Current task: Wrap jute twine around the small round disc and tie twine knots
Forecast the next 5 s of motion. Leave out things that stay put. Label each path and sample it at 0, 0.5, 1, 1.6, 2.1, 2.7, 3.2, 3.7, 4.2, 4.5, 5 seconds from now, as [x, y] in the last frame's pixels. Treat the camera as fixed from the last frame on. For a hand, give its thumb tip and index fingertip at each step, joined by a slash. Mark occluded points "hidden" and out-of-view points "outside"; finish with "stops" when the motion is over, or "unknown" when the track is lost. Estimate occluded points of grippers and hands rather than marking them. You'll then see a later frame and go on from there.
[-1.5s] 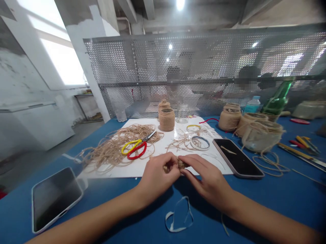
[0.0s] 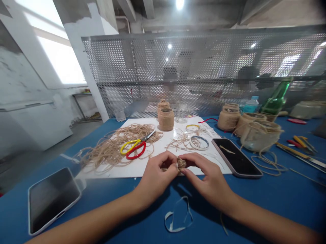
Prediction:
left hand: [177, 166]/[177, 169] [178, 164]/[177, 168] [177, 165]/[177, 169] [178, 166]/[177, 170] [178, 164]/[176, 168] [178, 166]/[176, 168] [180, 166]/[180, 169] [181, 168]/[182, 171] [182, 171]/[188, 173] stops
right hand: [185, 170]/[180, 160] [187, 170]/[180, 160] [187, 170]/[179, 160] [187, 170]/[179, 160] [187, 169]/[181, 159] [187, 167]/[183, 157] [188, 169]/[188, 156] [188, 169]/[189, 171] stops

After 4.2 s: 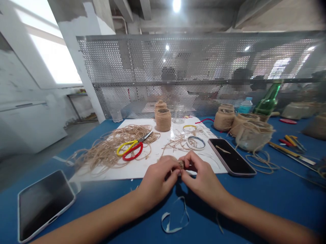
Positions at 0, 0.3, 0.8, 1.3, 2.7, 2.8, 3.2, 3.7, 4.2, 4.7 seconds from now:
right hand: [183, 169]/[189, 169] [183, 170]/[189, 169] [183, 171]/[187, 169] [183, 171]/[187, 169] [183, 172]/[184, 168] [183, 172]/[184, 167] [183, 171]/[185, 167] [183, 172]/[184, 166] stops

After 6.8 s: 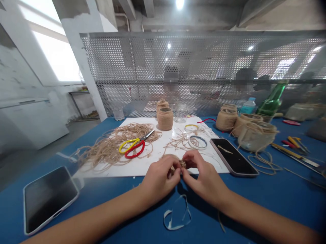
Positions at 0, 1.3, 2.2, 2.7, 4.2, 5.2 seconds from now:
left hand: [178, 170]/[180, 172] [180, 173]/[182, 175] [178, 169]/[179, 162] [176, 168]/[181, 160] [179, 170]/[185, 162] [179, 170]/[185, 162]
right hand: [185, 170]/[184, 160] [184, 172]/[183, 160] [185, 167]/[183, 155] [182, 170]/[178, 171] [185, 169]/[180, 172] [186, 169]/[183, 176]

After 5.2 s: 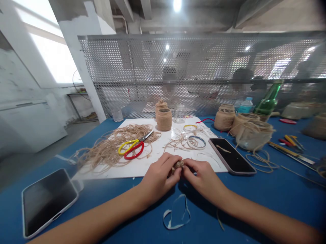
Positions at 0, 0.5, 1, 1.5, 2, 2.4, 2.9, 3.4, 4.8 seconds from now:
small jute twine knot: [179, 164] [179, 164] [180, 164] [181, 163] [183, 164] [183, 165] [183, 162] [183, 156] hidden
left hand: [178, 170]/[183, 161] [177, 166]/[182, 160] [177, 166]/[177, 162] [179, 169]/[179, 168] [179, 170]/[181, 171] [179, 171]/[181, 173] [170, 163]/[170, 166] [136, 138]/[141, 136] [171, 163]/[173, 162]
right hand: [184, 168]/[181, 175] [185, 167]/[179, 169] [184, 167]/[178, 168] [184, 168]/[183, 168] [185, 170]/[183, 171] [186, 170]/[183, 171] [188, 166]/[185, 168] [188, 160]/[184, 157] [177, 172]/[176, 156]

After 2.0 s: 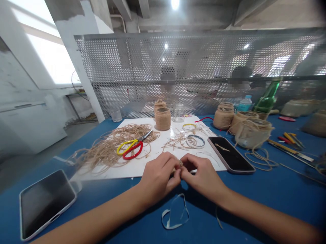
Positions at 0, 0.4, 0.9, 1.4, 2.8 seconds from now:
small jute twine knot: [180, 164] [181, 165] [181, 162] [180, 156] hidden
left hand: [177, 170]/[179, 171] [176, 170]/[178, 173] [168, 163]/[167, 166] [134, 138]/[139, 136] [169, 163]/[171, 162]
right hand: [183, 169]/[181, 170] [183, 170]/[181, 171] [185, 166]/[183, 167] [185, 159]/[182, 157] [175, 171]/[174, 156]

